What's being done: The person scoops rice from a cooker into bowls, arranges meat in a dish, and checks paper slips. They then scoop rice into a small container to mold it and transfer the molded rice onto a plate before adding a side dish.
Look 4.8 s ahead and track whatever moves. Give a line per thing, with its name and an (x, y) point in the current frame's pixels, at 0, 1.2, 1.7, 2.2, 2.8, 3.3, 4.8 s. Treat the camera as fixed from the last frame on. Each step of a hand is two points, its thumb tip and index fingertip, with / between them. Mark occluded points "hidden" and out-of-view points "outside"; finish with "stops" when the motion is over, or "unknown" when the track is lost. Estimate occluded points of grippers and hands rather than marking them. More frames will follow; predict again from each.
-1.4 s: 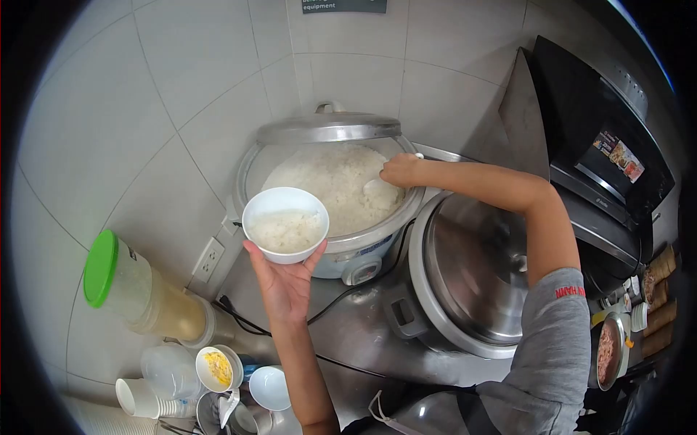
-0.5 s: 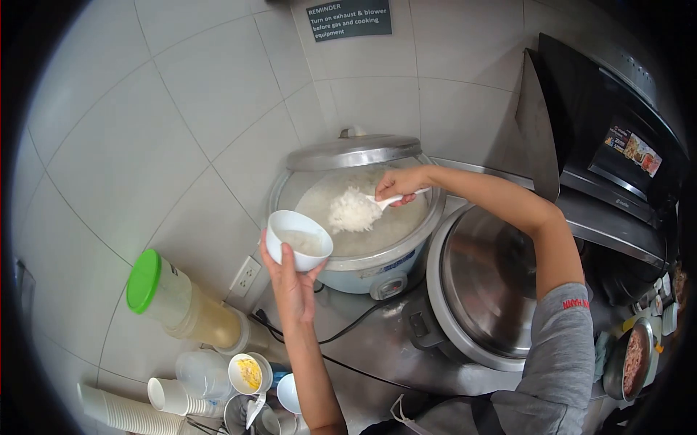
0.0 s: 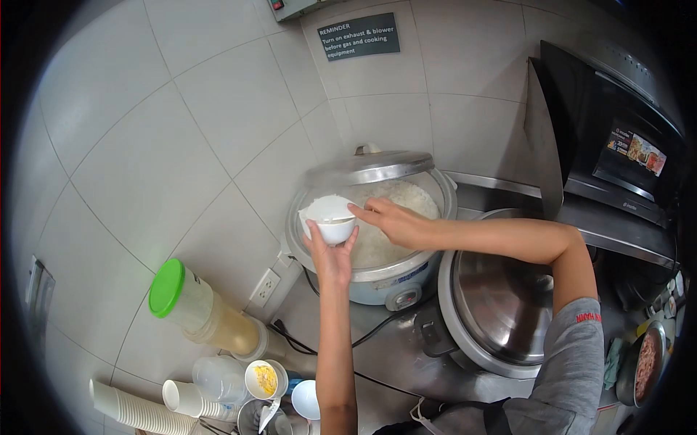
white rice paddle: (340, 208) (390, 204) (385, 238) (390, 224) (338, 211) (326, 224) (374, 210)
white bowl of rice: (331, 223) (303, 244) (304, 248) (304, 252) (325, 230) (326, 247) (302, 257)
left hand: (309, 222)/(313, 216) (273, 260)/(291, 240) unknown
right hand: (379, 223)/(352, 209) (402, 204)/(397, 201) (395, 235)/(397, 236) (398, 222)/(402, 225) (380, 219)/(352, 204) (377, 221)/(341, 217) (394, 209)/(383, 202)

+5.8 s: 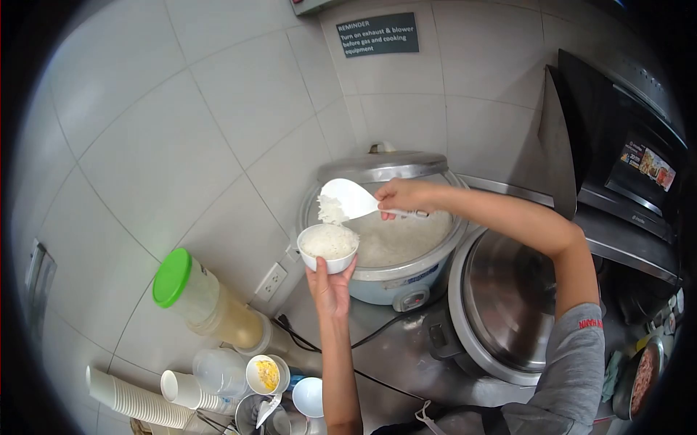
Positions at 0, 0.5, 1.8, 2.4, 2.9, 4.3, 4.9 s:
white rice paddle: (360, 201) (343, 202) (320, 246) (367, 139) (353, 169) hidden hidden
steel rice cooker lid: (382, 165) (382, 165) (382, 165) (378, 167) (377, 203) (368, 221) (368, 221)
white bowl of rice: (328, 247) (332, 239) (308, 268) hidden hidden hidden hidden
left hand: (318, 257)/(314, 243) (305, 261)/(321, 232) (286, 281)/(296, 251) unknown
right hand: (378, 209)/(374, 212) (387, 206)/(361, 193) (375, 241)/(334, 238) (377, 150)/(380, 147) (374, 177)/(374, 167) outside outside

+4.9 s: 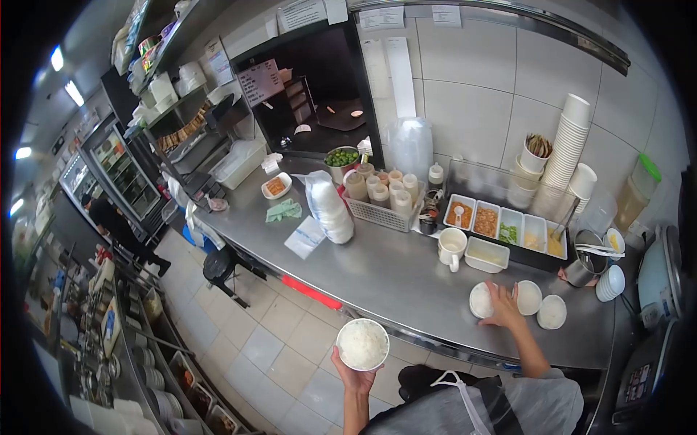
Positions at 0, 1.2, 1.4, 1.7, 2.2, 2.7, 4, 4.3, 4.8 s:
white bowl of rice: (363, 345) (268, 196) (284, 176) (306, 157) (312, 152) (299, 139) stops
white bowl of rice: (482, 300) (307, 254) (282, 218) (295, 151) (312, 133) stops
white bowl of rice: (527, 297) (527, 297) (527, 297) (527, 297) (527, 297) (527, 297) (494, 308) (424, 298) (266, 201)
white bowl of rice: (551, 312) (551, 312) (551, 312) (551, 312) (551, 312) (551, 312) (525, 313) (476, 293) (277, 132)
left hand: (330, 347)/(359, 332) (238, 172)/(251, 173) (254, 156)/(266, 157) (278, 141)/(288, 142) (290, 137)/(299, 138) (283, 121)/(288, 123) (475, 321)/(500, 282) (399, 309)/(427, 274) (253, 211)/(266, 185)
right hand: (481, 328)/(491, 283) (294, 263)/(321, 245) (269, 222)/(293, 205) (283, 154)/(293, 135) (294, 135)/(310, 122) (290, 197)/(300, 192) (511, 324)/(546, 301) (465, 304)/(499, 274) (273, 145)/(285, 112)

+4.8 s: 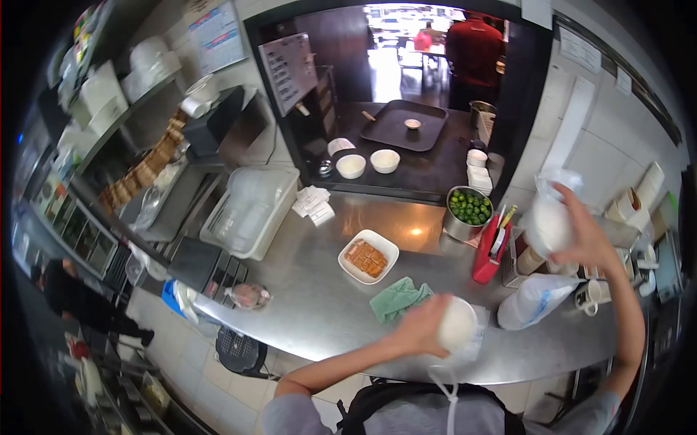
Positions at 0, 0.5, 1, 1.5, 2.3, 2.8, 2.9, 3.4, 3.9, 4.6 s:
white bowl of rice: (455, 324) (376, 190) (380, 173) stops
white bowl of rice: (550, 226) (412, 178) (411, 166) stops
green cloth: (399, 298) (399, 298) (399, 298) (399, 298) (399, 298) (399, 298) (399, 298) (399, 298) (393, 298) (382, 229)
left hand: (443, 351)/(447, 297) (381, 203)/(357, 168) (389, 180)/(365, 157) (398, 306)/(446, 287) (399, 353)/(449, 349) (153, 321)/(172, 346) (129, 326)/(146, 343) (226, 333)/(211, 308) (316, 338)/(328, 332) (340, 250)/(347, 244)
right hand: (556, 258)/(558, 184) (405, 189)/(411, 156) (402, 169)/(415, 139) (486, 239)/(470, 242) (547, 422)/(538, 422) (437, 394)/(427, 390) (414, 369)/(403, 368) (389, 307)/(385, 312) (408, 300)/(406, 296) (384, 232)/(381, 228)

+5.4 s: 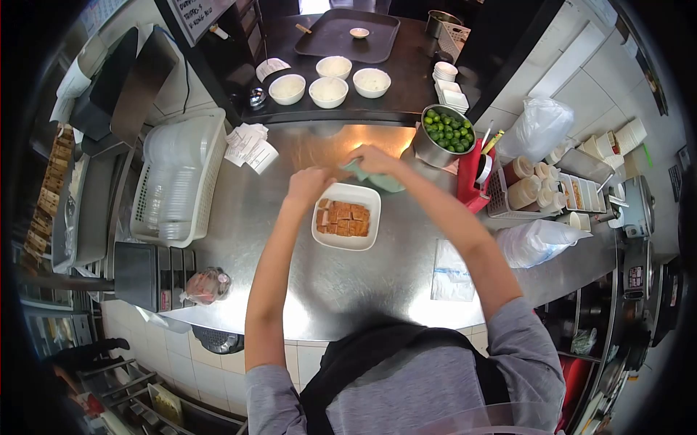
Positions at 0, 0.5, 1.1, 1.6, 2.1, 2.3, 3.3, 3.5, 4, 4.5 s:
square white dish of sliced pork: (346, 216) (354, 230) (344, 222) (342, 224) (342, 225) (351, 240) (541, 266) (546, 259) stops
green cloth: (376, 176) (386, 190) (393, 229) (368, 257) (376, 260) (384, 252) stops
left hand: (330, 179)/(323, 180) (347, 196)/(339, 196) (315, 217)/(311, 201) (335, 253)/(324, 245) (322, 249)/(321, 237) (323, 258)/(325, 243) (526, 283)/(520, 268) (533, 289)/(524, 274) (548, 273)/(553, 236) (540, 270)/(548, 244)
right hand: (359, 167)/(346, 166) (352, 187)/(348, 189) (385, 205)/(373, 214) (379, 238)/(368, 235) (386, 229)/(381, 223) (416, 230)/(415, 226) (560, 275)/(553, 269) (562, 250)/(555, 245) (563, 246)/(554, 246) (556, 250)/(551, 247)

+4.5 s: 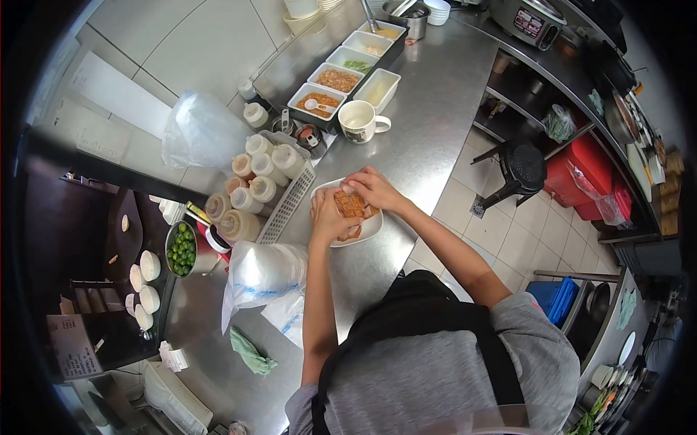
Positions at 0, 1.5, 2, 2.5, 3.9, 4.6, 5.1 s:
square white dish of sliced pork: (347, 213) (347, 213) (347, 213) (346, 211) (358, 205) (373, 292) (309, 340)
left hand: (361, 222)/(338, 189) (323, 185)/(330, 186) (356, 252)/(347, 240) (345, 246)/(336, 237) (340, 257)/(327, 239) (230, 355)/(222, 340) (88, 232)/(104, 210)
right hand: (352, 184)/(349, 183) (350, 236)/(346, 235) (367, 206)/(366, 203) (356, 240)/(357, 235) (372, 222)/(370, 214) (385, 322)/(384, 306) (318, 363)/(314, 346)

